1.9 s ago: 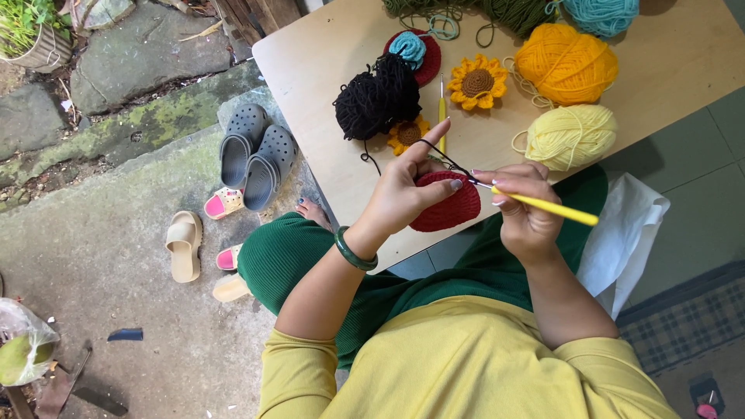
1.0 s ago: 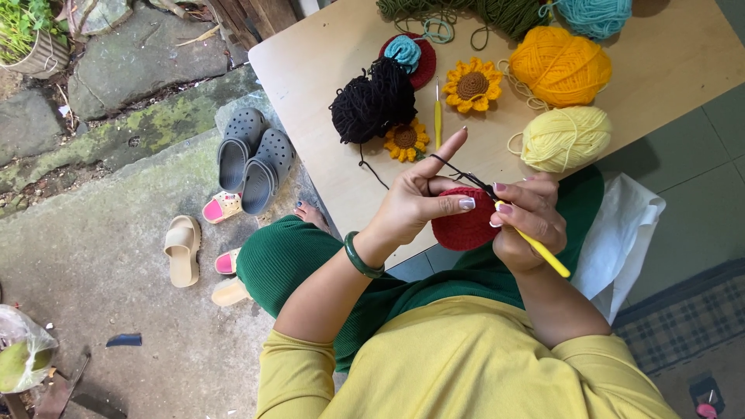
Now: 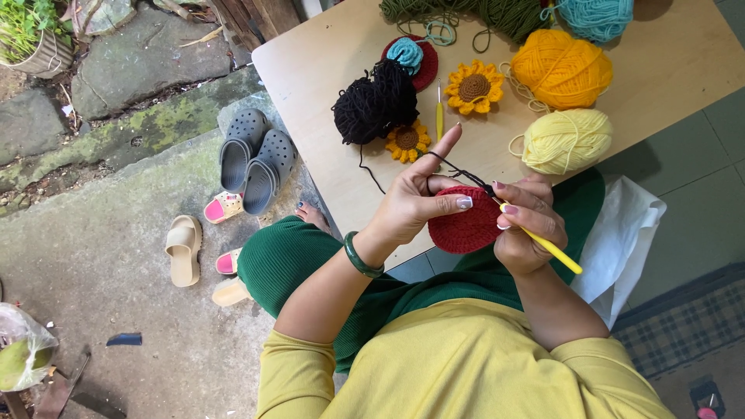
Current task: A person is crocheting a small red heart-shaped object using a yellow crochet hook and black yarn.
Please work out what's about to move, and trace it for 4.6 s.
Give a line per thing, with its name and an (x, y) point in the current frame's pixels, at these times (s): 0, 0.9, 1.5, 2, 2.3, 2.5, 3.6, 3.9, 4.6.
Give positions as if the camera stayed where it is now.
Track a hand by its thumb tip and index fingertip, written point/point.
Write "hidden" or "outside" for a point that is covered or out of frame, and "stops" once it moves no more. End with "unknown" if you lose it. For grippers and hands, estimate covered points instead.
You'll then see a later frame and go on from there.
yellow crochet hook: (537, 237) (522, 241) (520, 236) (535, 242) (528, 247) (529, 251) (545, 226) (548, 210) (535, 207)
red crocheted piece: (463, 220) (469, 187) (465, 189) (461, 227) (462, 228) (463, 232) (456, 218) (452, 214) (451, 221)
left hand: (477, 210)/(459, 130) (469, 196)/(492, 192) (457, 184)/(452, 154) (471, 207)/(436, 120) (475, 208)/(438, 121) (477, 215)/(446, 127) (462, 201)/(448, 115) (455, 198)/(446, 118) (467, 203)/(463, 121)
right hand: (500, 218)/(500, 213) (484, 207)/(486, 205) (483, 207)/(486, 203) (498, 224)/(500, 220) (494, 224)/(496, 222) (493, 232)/(497, 231) (510, 218)/(512, 203) (518, 200)/(513, 193) (504, 208)/(503, 201)

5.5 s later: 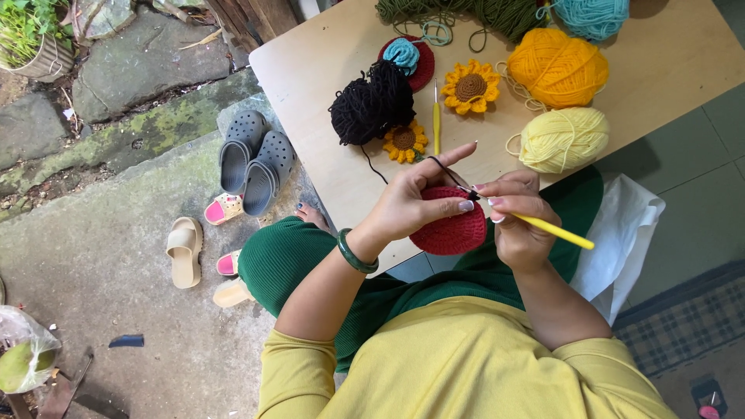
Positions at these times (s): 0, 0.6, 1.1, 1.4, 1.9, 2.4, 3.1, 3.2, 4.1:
yellow crochet hook: (531, 220) (538, 206) (530, 235) (529, 239) (526, 236) (542, 197) (542, 212) (535, 227) (530, 238)
red crocheted piece: (448, 221) (443, 220) (444, 222) (446, 221) (446, 221) (439, 227) (437, 232) (437, 228) (436, 237)
left hand: (470, 208)/(471, 144) (467, 202)/(471, 175) (468, 206)/(469, 179) (467, 205)/(467, 178) (468, 209)/(468, 178) (463, 221)/(470, 188) (457, 227)/(469, 203) (456, 222)/(466, 198) (461, 216)/(463, 191)
right hand: (495, 211)/(490, 209) (504, 207)/(498, 200) (486, 224)/(487, 219) (492, 227)/(488, 223) (491, 220)/(486, 220) (527, 203)/(513, 203) (497, 220)/(490, 218) (485, 228)/(480, 220) (492, 236)/(488, 231)

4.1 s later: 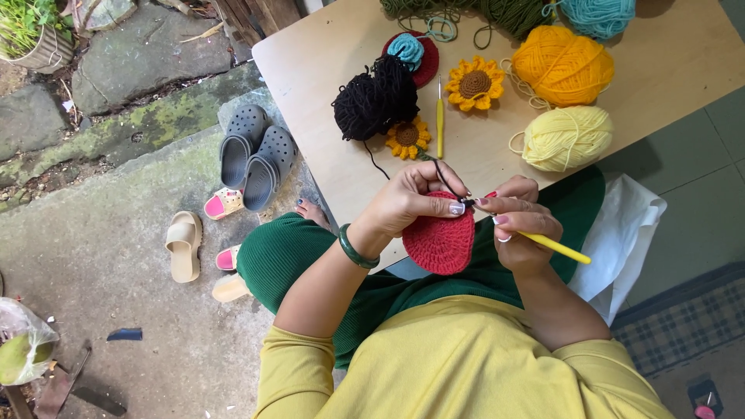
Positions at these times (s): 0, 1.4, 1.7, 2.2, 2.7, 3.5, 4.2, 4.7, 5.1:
yellow crochet hook: (533, 236) (543, 215) (539, 216) (539, 243) (540, 241) (540, 237) (540, 238) (541, 234) (543, 226)
left hand: (464, 213)/(466, 188) (464, 235)/(470, 216) (465, 230)/(471, 215) (471, 221)/(474, 200) (472, 223)/(477, 197) (467, 225)/(474, 176) (471, 211)/(473, 196) (471, 219)/(472, 207) (467, 225)/(470, 214)
right hand: (495, 234)/(491, 229) (512, 225)/(502, 222) (511, 226)/(503, 223) (498, 236)/(494, 230) (502, 235)/(496, 228) (500, 239)/(492, 230) (510, 229)/(502, 225) (508, 232)/(500, 229) (513, 230)/(503, 229)

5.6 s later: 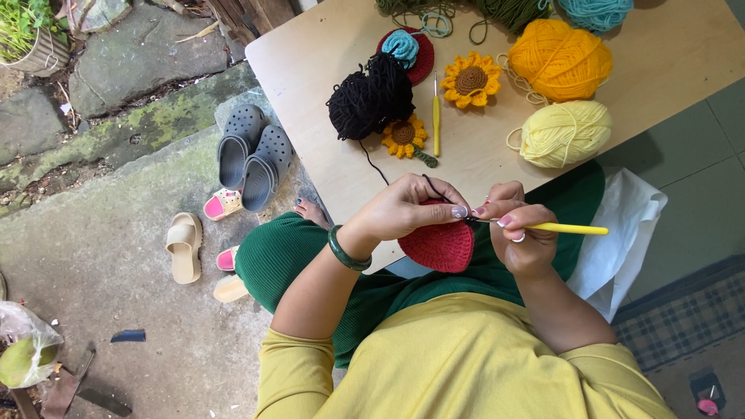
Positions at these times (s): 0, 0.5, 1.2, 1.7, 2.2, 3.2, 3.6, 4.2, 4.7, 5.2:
yellow crochet hook: (540, 226) (537, 221) (537, 222) (537, 217) (537, 218) (525, 251) (519, 260) (523, 243) (538, 219) (536, 203)
red crocheted piece: (438, 237) (444, 235) (448, 227) (443, 236) (442, 242) (445, 231) (438, 231) (446, 239) (461, 238) (451, 233)
left hand: (464, 215)/(470, 215) (463, 202)/(472, 209) (466, 216)/(471, 206) (467, 226)/(471, 216) (465, 226)/(471, 221) (470, 224)/(478, 187) (466, 225)/(474, 188) (473, 224)/(479, 169) (479, 215)/(479, 159) (469, 210)/(466, 156)
right hand: (512, 233)/(504, 230) (511, 225)/(504, 224) (514, 224)/(510, 224) (516, 225)/(513, 224) (518, 230)/(513, 228) (485, 240)/(482, 231) (472, 246)/(474, 237) (491, 233)/(481, 228) (508, 222)/(501, 216) (513, 210)/(510, 203)

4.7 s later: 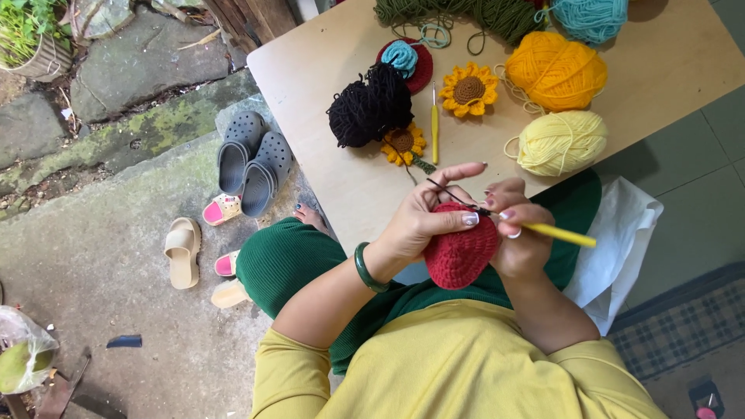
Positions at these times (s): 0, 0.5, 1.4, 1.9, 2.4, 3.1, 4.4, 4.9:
yellow crochet hook: (537, 227) (534, 211) (539, 213) (541, 209) (534, 237) (530, 240) (515, 233) (540, 191)
red crocheted piece: (460, 246) (450, 241) (445, 247) (443, 249) (437, 246) (452, 231) (469, 221) (454, 216)
left hand: (478, 223)/(478, 167) (468, 217)/(465, 164) (465, 230)/(471, 183) (466, 232)/(476, 191) (464, 233)/(478, 192) (477, 223)/(485, 182) (481, 205)/(479, 166) (469, 207)/(474, 185)
right hand: (507, 230)/(500, 223) (512, 218)/(508, 210) (517, 220)/(515, 216) (524, 218)/(517, 214) (496, 242)/(485, 237) (496, 231)/(486, 230) (486, 207)/(479, 206) (518, 201)/(505, 197)

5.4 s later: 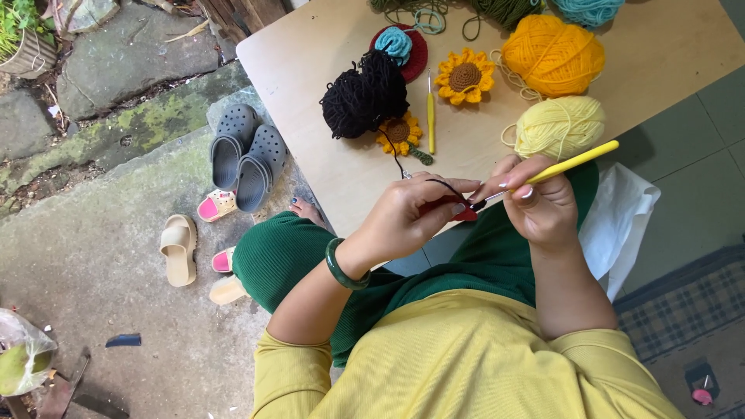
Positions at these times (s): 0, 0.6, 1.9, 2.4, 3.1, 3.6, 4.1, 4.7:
yellow crochet hook: (548, 173) (546, 201) (528, 230) (510, 249) (536, 237) (528, 237) (552, 201) (546, 226)
red crocheted piece: (459, 211) (443, 212) (451, 209) (463, 227) (452, 204) (448, 200) (447, 199) (440, 236)
left hand: (464, 205)/(473, 199) (454, 205)/(466, 200) (464, 199)/(468, 164) (482, 216)/(484, 166) (456, 205)/(465, 190) (453, 201)/(467, 189) (475, 209)/(472, 200) (463, 230)/(461, 228)
right hand: (521, 190)/(507, 191) (496, 211)/(487, 210) (482, 213)/(480, 207) (473, 221)/(477, 218) (493, 232)/(490, 220) (485, 224)/(486, 216) (523, 201)/(510, 196) (513, 229)/(501, 223)

